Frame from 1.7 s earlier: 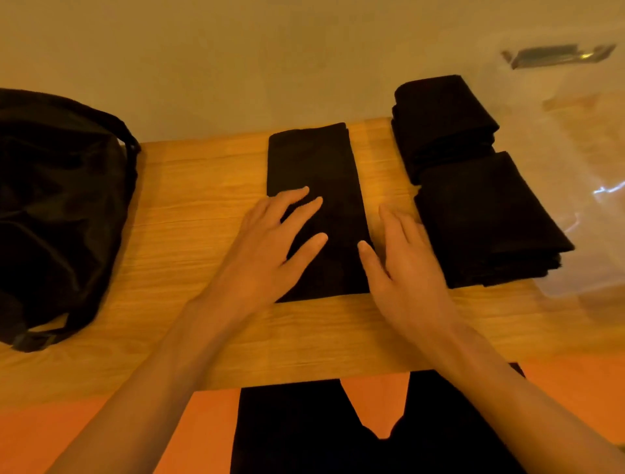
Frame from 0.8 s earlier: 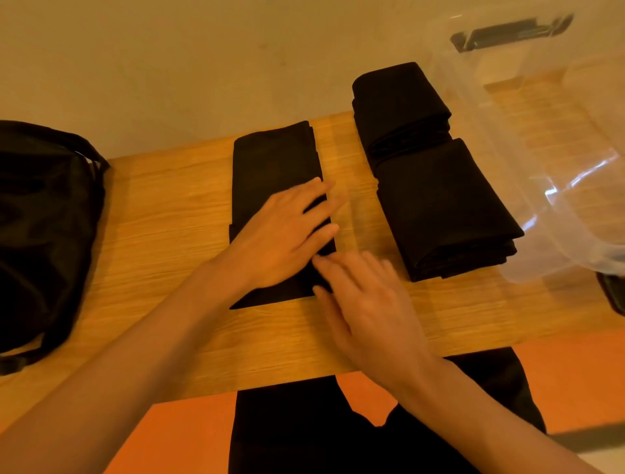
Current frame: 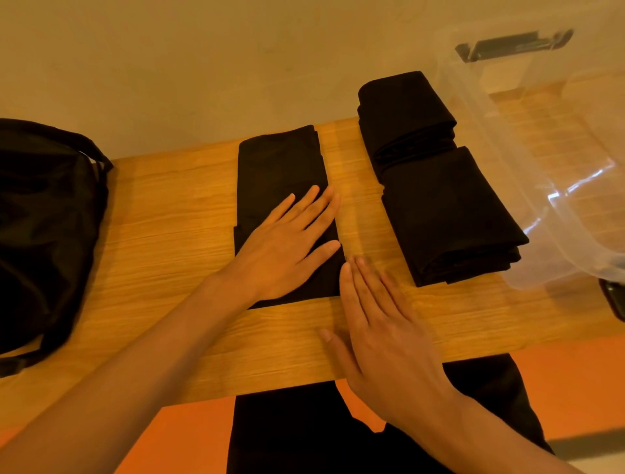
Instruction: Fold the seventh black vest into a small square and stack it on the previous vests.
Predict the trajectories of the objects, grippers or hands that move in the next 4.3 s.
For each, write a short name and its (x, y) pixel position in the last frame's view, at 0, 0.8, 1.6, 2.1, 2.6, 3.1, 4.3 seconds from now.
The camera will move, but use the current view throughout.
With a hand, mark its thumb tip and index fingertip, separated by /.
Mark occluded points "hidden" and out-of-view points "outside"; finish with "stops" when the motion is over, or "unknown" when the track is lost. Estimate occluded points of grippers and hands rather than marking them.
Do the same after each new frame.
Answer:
black vest: (287, 209) (277, 214) (298, 221) (296, 216) (289, 231) (289, 235) (292, 235)
left hand: (336, 240)/(337, 194) (259, 230)/(259, 194) (259, 152)/(241, 146) (247, 149)/(240, 133) (241, 202)/(239, 185) (234, 220)/(247, 207) (262, 192)/(253, 160)
right hand: (327, 323)/(349, 267) (284, 237)/(311, 192) (300, 142)/(304, 134) (291, 134)/(300, 130) (314, 186)/(306, 178) (330, 198)/(306, 188) (276, 168)/(290, 139)

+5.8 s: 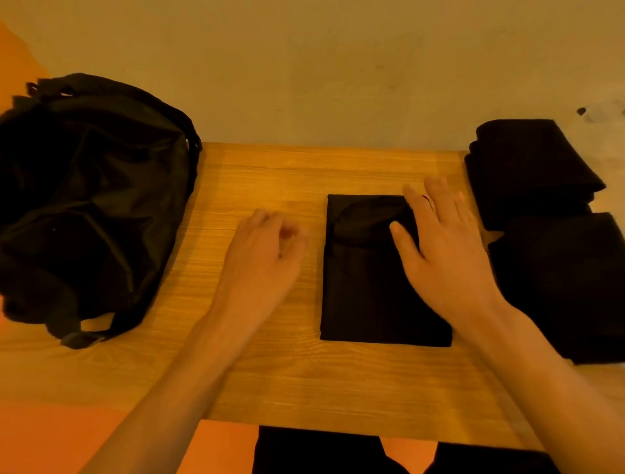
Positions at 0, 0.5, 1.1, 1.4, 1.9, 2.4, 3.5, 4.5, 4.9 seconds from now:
black vest: (381, 268) (383, 270) (385, 278) (381, 278) (381, 274) (380, 275) (380, 277) (378, 277) (381, 284)
left hand: (310, 229)/(306, 226) (338, 304)/(328, 320) (335, 322)/(326, 333) (338, 313)/(321, 331) (350, 246)/(354, 212) (339, 250)/(340, 246) (345, 180)/(352, 178) (322, 253)/(306, 244) (335, 281)/(330, 285)
right hand: (396, 223)/(412, 183) (429, 316)/(446, 278) (437, 336)/(462, 293) (427, 325)/(448, 279) (409, 244)/(411, 216) (417, 257)/(417, 247) (429, 195)/(439, 179) (376, 218)/(383, 198) (323, 230)/(348, 241)

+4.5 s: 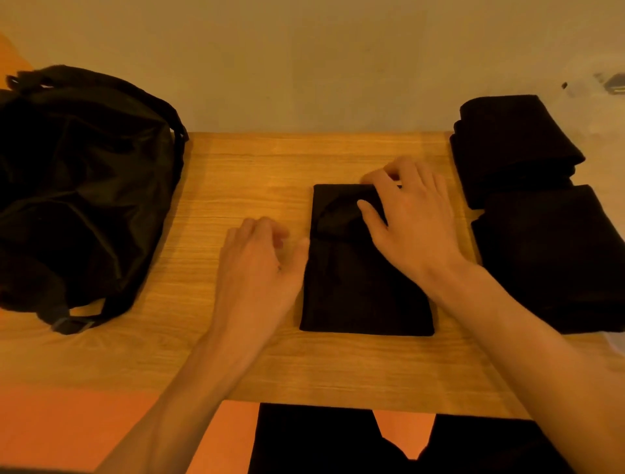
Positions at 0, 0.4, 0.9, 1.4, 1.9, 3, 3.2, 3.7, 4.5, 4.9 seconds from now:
black vest: (363, 259) (365, 266) (363, 262) (367, 257) (368, 262) (376, 312) (371, 288) (368, 276) (373, 276) (367, 277)
left hand: (305, 236)/(291, 228) (320, 264)/(315, 267) (321, 236)/(306, 211) (318, 184)/(330, 168) (342, 252)/(346, 234) (312, 305)/(314, 304) (313, 245)/(321, 240) (316, 231)/(322, 221) (370, 263)/(359, 220) (353, 275)/(338, 217)
right hand: (359, 200)/(366, 181) (308, 215)/(332, 225) (351, 173)/(361, 174) (401, 175)/(395, 174) (389, 262)/(375, 226) (441, 310)/(433, 301) (422, 254)/(411, 241) (419, 229)/(419, 226) (392, 244)/(396, 212) (387, 256)/(402, 213)

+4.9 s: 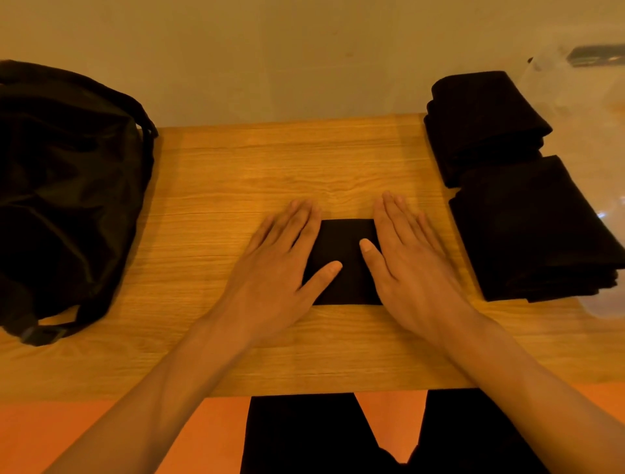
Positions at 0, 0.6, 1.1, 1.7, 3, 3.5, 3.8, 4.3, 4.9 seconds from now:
black vest: (349, 261) (341, 260) (341, 261) (339, 261) (376, 239) (536, 198) (559, 185) (548, 203) (554, 203)
left hand: (335, 260)/(317, 203) (236, 193)/(278, 172) (322, 236)/(307, 189) (315, 232)/(315, 195) (382, 207)/(374, 164) (564, 128)/(559, 87) (587, 148)/(585, 117) (578, 166)/(566, 136) (536, 168)/(547, 151)
right hand: (367, 238)/(380, 194) (393, 210)/(397, 183) (358, 235)/(371, 191) (363, 253)/(376, 204) (405, 239)/(401, 213) (597, 213)/outside (606, 199)/outside (561, 267)/(605, 229) (514, 261)/(546, 215)

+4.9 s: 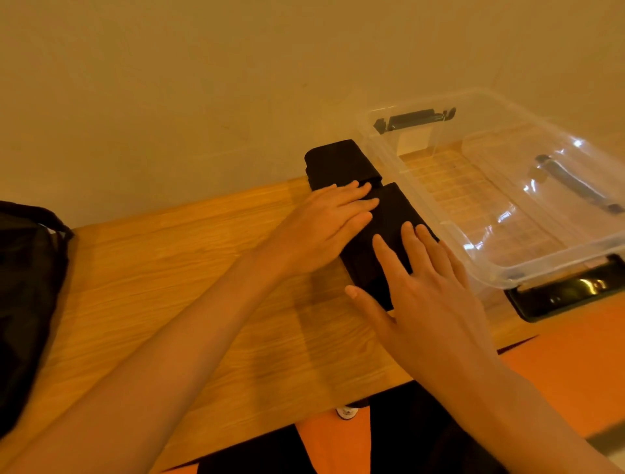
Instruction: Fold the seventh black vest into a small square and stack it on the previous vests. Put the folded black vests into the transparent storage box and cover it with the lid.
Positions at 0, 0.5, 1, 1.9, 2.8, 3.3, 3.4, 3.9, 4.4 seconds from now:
stack of folded black vests: (379, 254) (379, 254) (379, 254) (379, 254) (379, 254) (381, 241) (382, 242) (358, 254) (309, 254)
left hand: (364, 208)/(375, 194) (45, 253)/(66, 244) outside outside (358, 221)/(346, 203) (384, 231)/(355, 236) (388, 237)/(366, 240) (356, 251)/(326, 230) (286, 229)/(283, 217)
right hand: (351, 281)/(381, 241) (127, 234)/(167, 208) outside outside (370, 241)/(370, 218) (385, 264)/(386, 231) (387, 266)/(384, 234) (375, 265)/(385, 215) (291, 214)/(332, 189)

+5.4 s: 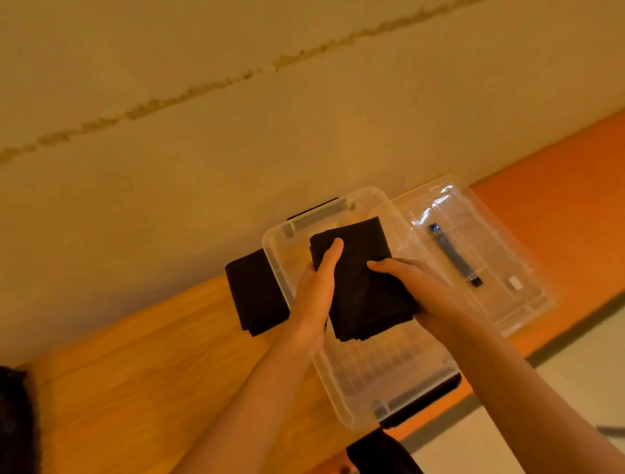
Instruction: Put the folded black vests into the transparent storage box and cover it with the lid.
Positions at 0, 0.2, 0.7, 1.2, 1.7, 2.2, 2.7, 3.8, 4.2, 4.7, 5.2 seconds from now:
stack of folded black vests: (361, 280) (361, 269) (348, 254) (348, 247) (360, 240) (359, 238) (362, 238) (376, 242) stops
left hand: (348, 235)/(347, 249) (359, 238)/(356, 247) (350, 232)/(339, 239) (330, 233)/(340, 234) (340, 237)/(351, 233) (358, 245)/(338, 225) (362, 247)/(345, 230) (294, 256)/(281, 232) (228, 283)/(214, 269) (246, 289)/(234, 267) (254, 283)/(251, 278)
right hand: (364, 266)/(363, 267) (369, 251)/(367, 258) (351, 230)/(360, 242) (349, 232)/(361, 206) (361, 240)/(363, 220) (369, 249)/(373, 227) (372, 253)/(374, 228) (330, 266)/(333, 228) (245, 294)/(249, 263) (257, 299)/(264, 272) (256, 303)/(264, 274)

